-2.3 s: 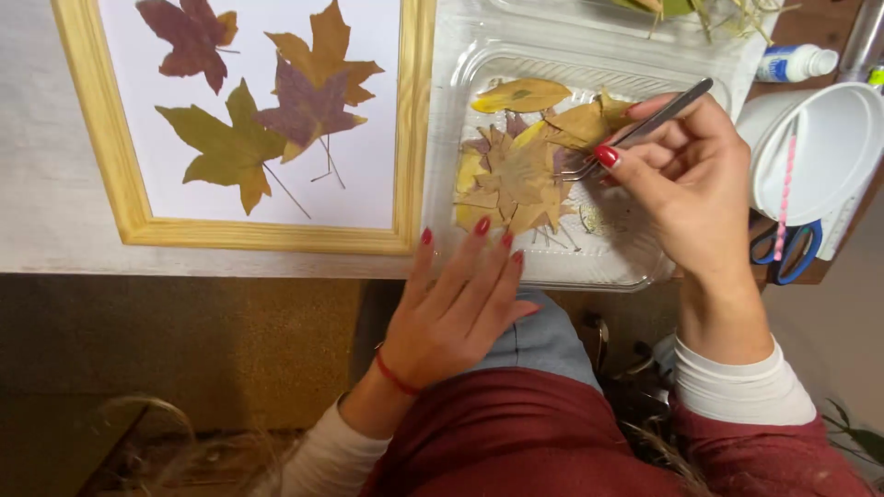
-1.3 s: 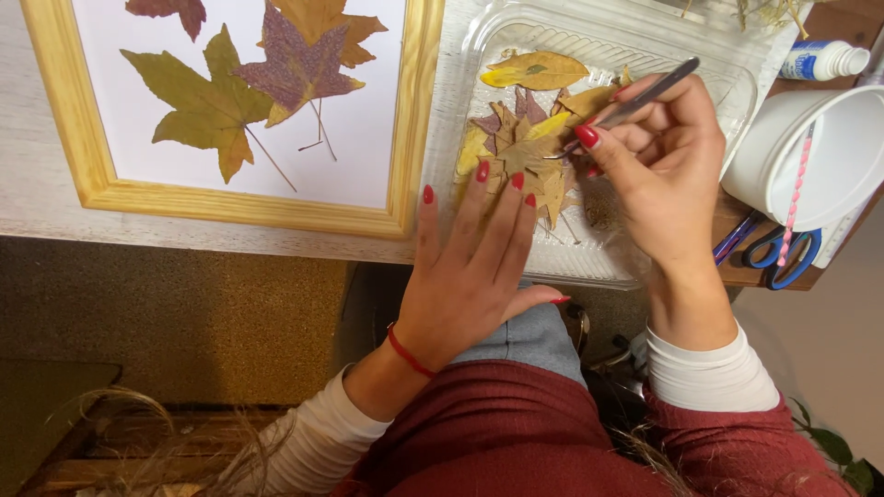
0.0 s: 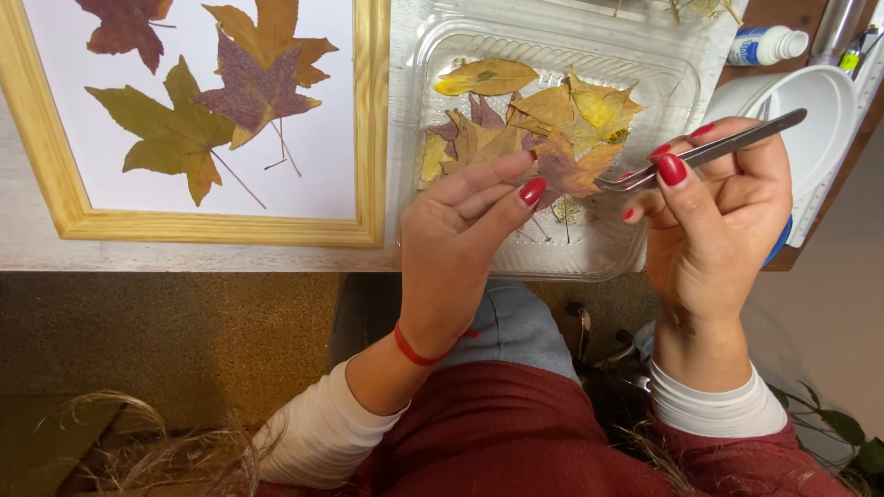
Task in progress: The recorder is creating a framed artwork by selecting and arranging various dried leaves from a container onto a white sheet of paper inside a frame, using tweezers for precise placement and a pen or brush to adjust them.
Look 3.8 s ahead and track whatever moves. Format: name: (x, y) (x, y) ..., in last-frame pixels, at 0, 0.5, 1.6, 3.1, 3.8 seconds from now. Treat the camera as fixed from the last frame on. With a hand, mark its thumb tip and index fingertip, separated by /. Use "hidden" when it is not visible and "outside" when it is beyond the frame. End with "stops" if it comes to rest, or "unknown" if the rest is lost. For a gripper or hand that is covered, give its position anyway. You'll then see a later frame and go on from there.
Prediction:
metal tweezers: (707, 150) (654, 104) (672, 65) (612, 56) (542, 124)
small purple-brown leaf: (566, 168) (534, 115) (563, 119) outside outside
left hand: (524, 198)/(527, 160) (476, 202)/(471, 150) (542, 267)/(504, 194) (472, 321)/(445, 262) (525, 284)/(467, 196)
right hand: (676, 160)/(700, 145) (615, 126)/(648, 126) (634, 88)/(660, 57) (582, 85)/(599, 65) (516, 149)/(542, 111)

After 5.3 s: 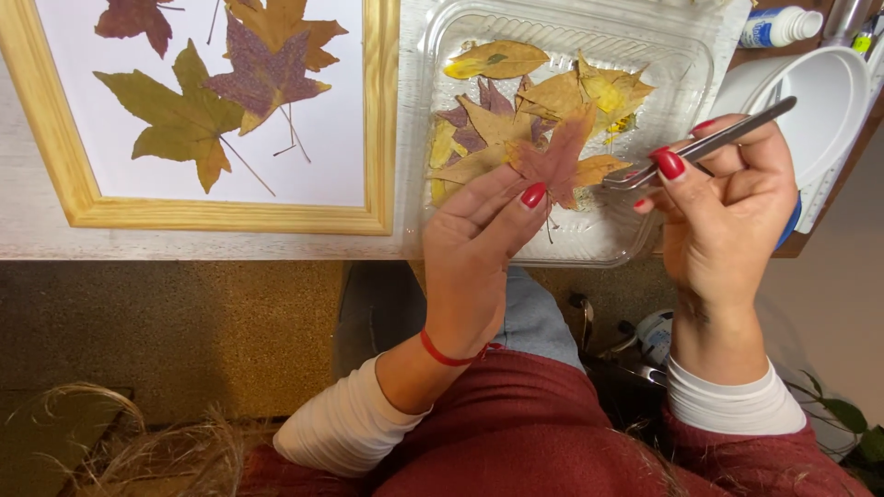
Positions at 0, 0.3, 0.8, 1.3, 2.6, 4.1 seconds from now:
metal tweezers: (704, 145) (694, 136) (700, 123) outside outside (362, 115)
red leaf with orange tips: (558, 160) (562, 157) (561, 154) (376, 54) outside outside
left hand: (528, 200)/(530, 169) (530, 199)/(527, 170) (526, 196)/(529, 162) (409, 301)/(423, 266) outside (235, 258)/(231, 169)
right hand: (672, 159)/(703, 149) (657, 154)/(687, 136) (656, 138)/(689, 121) (483, 16)/outside outside (339, 130)/(353, 116)

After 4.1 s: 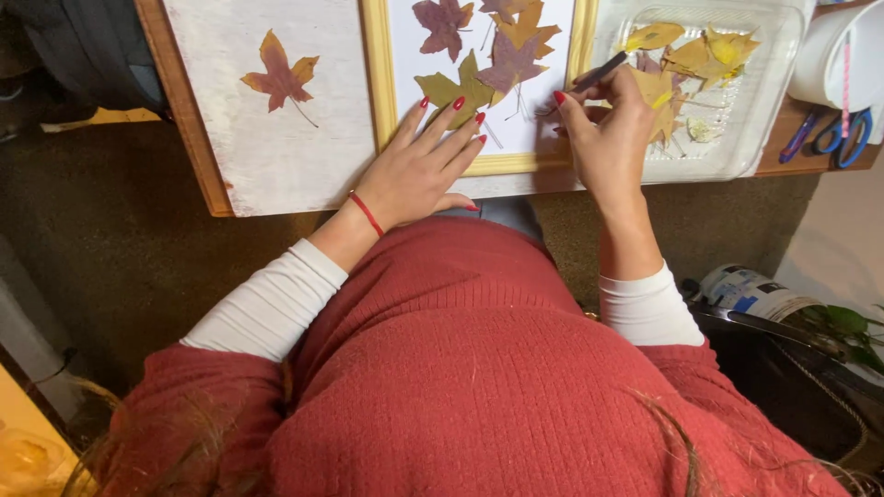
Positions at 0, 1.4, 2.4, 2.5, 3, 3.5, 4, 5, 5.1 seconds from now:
metal tweezers: (587, 81) (510, 174) (493, 169) (491, 169) (490, 169) (572, 144) (615, 76) (567, 54) (569, 56)
left hand: (470, 207)/(478, 136) (441, 197)/(446, 117) (439, 199)/(440, 116) (440, 197)/(442, 113) (438, 200)/(435, 117) (445, 208)/(450, 112) (496, 187)/(510, 96) stops
right hand: (564, 96)/(580, 83) (508, 183)/(506, 146) (494, 177)/(490, 137) (493, 178)/(487, 138) (490, 179)/(486, 135) (562, 153)/(558, 158) (609, 70)/(605, 75) (554, 57)/(565, 53) (556, 57)/(568, 52)

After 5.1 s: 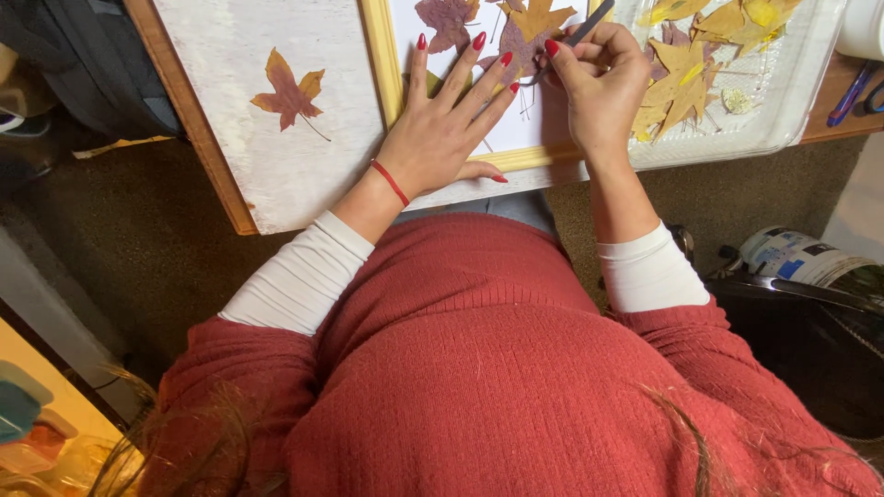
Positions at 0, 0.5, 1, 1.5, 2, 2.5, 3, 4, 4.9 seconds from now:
metal tweezers: (569, 41) (489, 82) (410, 130) (687, 64) (623, 36) (608, 23) (623, 63) (621, 83) (614, 87)
mottled purple leaf with a yellow tip: (514, 55) (423, 106) (329, 150) (318, 154) stops
orange maple leaf: (536, 17) (536, 17) (536, 17) (536, 17) (536, 17) (536, 17) (580, 33) (581, 49) (576, 55)
left hand: (505, 182)/(513, 85) (401, 151)/(397, 130) (329, 173)/(321, 158) (310, 175)/(290, 156) (484, 139)/(486, 113) (470, 135)/(469, 107) (508, 107)/(517, 76) unknown
right hand: (556, 43)/(568, 37) (471, 96)/(483, 81) (407, 147)/(423, 136) (673, 61)/(688, 59) (606, 36)/(627, 38) (601, 19)/(622, 26) (613, 50)/(627, 65) (612, 73)/(625, 81) (607, 77)/(620, 86)

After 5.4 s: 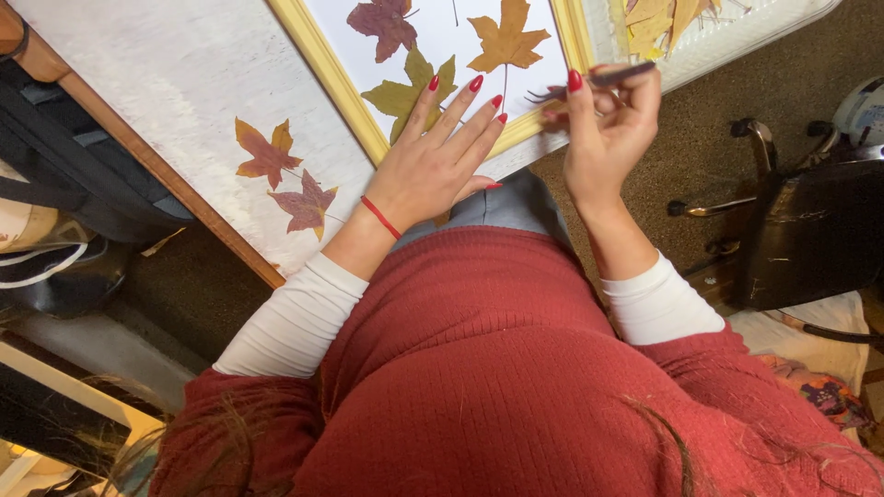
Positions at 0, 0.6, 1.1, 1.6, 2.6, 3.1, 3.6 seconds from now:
metal tweezers: (591, 83) (588, 140) (602, 125) outside outside outside outside
orange maple leaf: (507, 40) (500, 49) (502, 50) (496, 54) stops
small purple-brown leaf: outside outside outside outside outside outside (481, 10)
left hand: (496, 188)/(498, 118) (510, 177)/(513, 69) (507, 184)/(513, 71) (406, 239)/(350, 160) (433, 158)/(405, 110) (463, 114)/(425, 40) (421, 145)/(386, 95)
right hand: (580, 76)/(595, 76) (572, 139)/(597, 133) (590, 123)/(616, 115) outside outside outside outside

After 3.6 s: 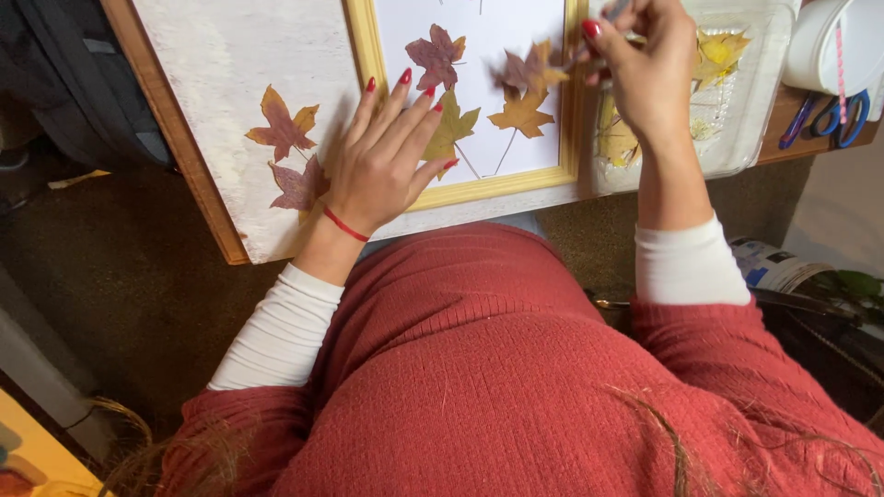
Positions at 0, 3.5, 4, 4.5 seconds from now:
metal tweezers: (602, 25) (641, 108) (649, 142) (669, 140)
small purple-brown leaf: (532, 69) (543, 36) (554, 45) (583, 37)
left hand: (454, 160)/(438, 110) (479, 32)/(523, 3) (497, 76)/(536, 30) (524, 115)/(567, 26)
right hand: (594, 24)/(605, 21) (628, 102)/(643, 107) (638, 138)/(654, 134) (658, 136)/(673, 140)

